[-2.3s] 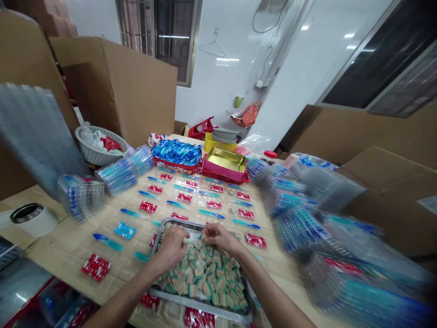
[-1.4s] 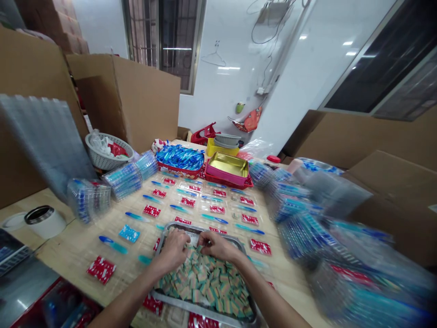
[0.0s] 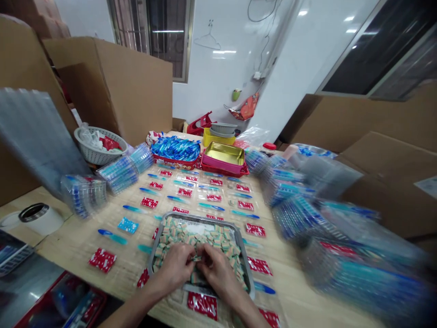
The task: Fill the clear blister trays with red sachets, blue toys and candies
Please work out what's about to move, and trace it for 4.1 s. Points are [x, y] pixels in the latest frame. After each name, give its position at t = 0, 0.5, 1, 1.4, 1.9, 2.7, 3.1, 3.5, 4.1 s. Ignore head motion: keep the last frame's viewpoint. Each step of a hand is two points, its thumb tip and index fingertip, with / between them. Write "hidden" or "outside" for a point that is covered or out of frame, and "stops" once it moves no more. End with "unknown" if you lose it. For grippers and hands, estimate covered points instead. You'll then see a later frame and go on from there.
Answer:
stack of tan and green candies: [196, 258] [197, 260] [188, 256] [200, 261] [201, 262] [181, 260] stops
left hand: [189, 263]/[193, 266] [191, 264]/[194, 265] [184, 258]/[188, 260] [195, 264]/[200, 267] [194, 265]/[201, 263] [171, 266]/[178, 262] stops
right hand: [204, 266]/[198, 260] [203, 268]/[199, 263] [204, 245]/[200, 249] [209, 256]/[207, 261] [206, 271]/[199, 262] [190, 267]/[182, 262] [189, 266]/[183, 261] [188, 260]/[182, 261] [188, 260]/[179, 269]

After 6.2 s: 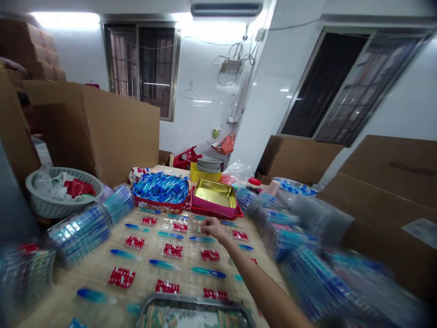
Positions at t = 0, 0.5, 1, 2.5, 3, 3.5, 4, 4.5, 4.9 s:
right hand: [198, 227]/[200, 229] [194, 224]/[197, 223] [197, 227]/[198, 229] outside outside outside outside outside outside

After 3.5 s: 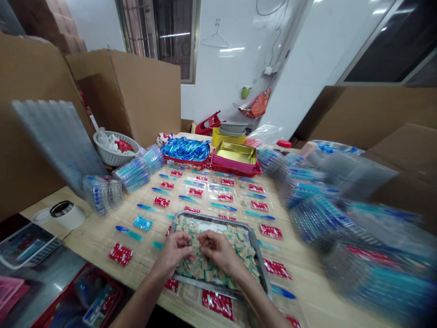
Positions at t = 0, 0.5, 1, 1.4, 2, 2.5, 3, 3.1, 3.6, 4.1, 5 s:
stack of tan and green candies: [189, 242] [189, 244] [191, 245] [187, 248] [191, 251] [185, 255] [191, 253] [194, 249] [192, 259] stops
left hand: [197, 248]/[192, 242] [194, 251]/[192, 245] [193, 251]/[190, 243] [187, 255]/[191, 247] [190, 263]/[195, 251] [184, 261]/[190, 258] [185, 263]/[196, 246] [185, 264]/[195, 242] [183, 267]/[192, 244] [185, 269]/[196, 248] [186, 267]/[197, 249]
right hand: [200, 251]/[198, 243] [204, 249]/[198, 245] [198, 251]/[199, 250] [203, 255]/[203, 254] [198, 257]/[193, 257] [202, 246]/[197, 245] [205, 249]/[200, 253] [201, 248]/[196, 253] [195, 267]/[191, 262] [200, 260]/[192, 261] [200, 258]/[195, 262]

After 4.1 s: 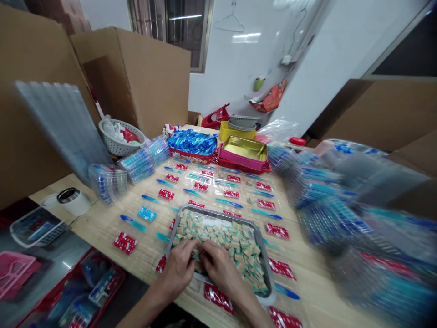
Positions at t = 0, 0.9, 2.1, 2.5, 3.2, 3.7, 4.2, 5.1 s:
stack of tan and green candies: [197, 252] [197, 252] [198, 251] [196, 246] [202, 168] [198, 167] [199, 171] hidden
right hand: [205, 255]/[197, 255] [205, 253]/[199, 257] [204, 258]/[196, 256] [201, 255]/[193, 259] [199, 166]/[202, 170] [195, 168]/[197, 168] [198, 170]/[198, 170] [201, 226]/[196, 222]

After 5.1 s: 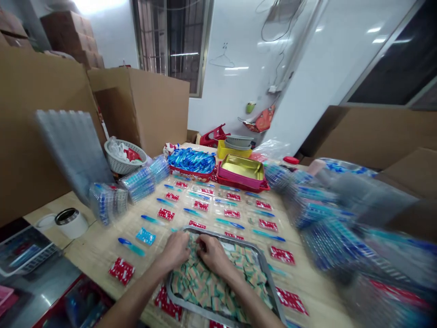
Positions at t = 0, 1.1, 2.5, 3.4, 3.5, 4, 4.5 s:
stack of tan and green candies: [194, 243] [200, 261] [190, 279] [193, 271] [194, 273] stops
left hand: [185, 249]/[188, 247] [199, 266]/[198, 261] [189, 287]/[196, 285] [189, 284]/[193, 282] [190, 285]/[194, 283] [188, 282]/[195, 278] [190, 283]/[196, 277]
right hand: [203, 250]/[196, 245] [205, 261]/[203, 264] [208, 244]/[201, 241] [205, 273]/[202, 272] [204, 278]/[200, 278] [207, 282]/[198, 277] [205, 283]/[198, 279]

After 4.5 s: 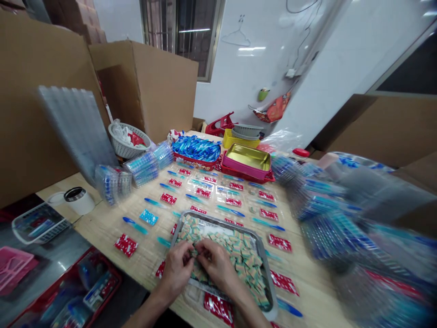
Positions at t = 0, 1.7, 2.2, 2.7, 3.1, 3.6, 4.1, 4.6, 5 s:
stack of tan and green candies: [195, 252] [199, 195] [191, 184] [190, 186] stops
left hand: [189, 259]/[196, 255] [189, 240]/[190, 227] unknown
right hand: [204, 260]/[198, 256] [198, 198]/[200, 198] [192, 187]/[191, 186] [192, 188]/[191, 189] [197, 211]/[192, 210] [203, 228]/[195, 227] [202, 230]/[195, 229] [201, 228]/[192, 224] [200, 230]/[191, 225]

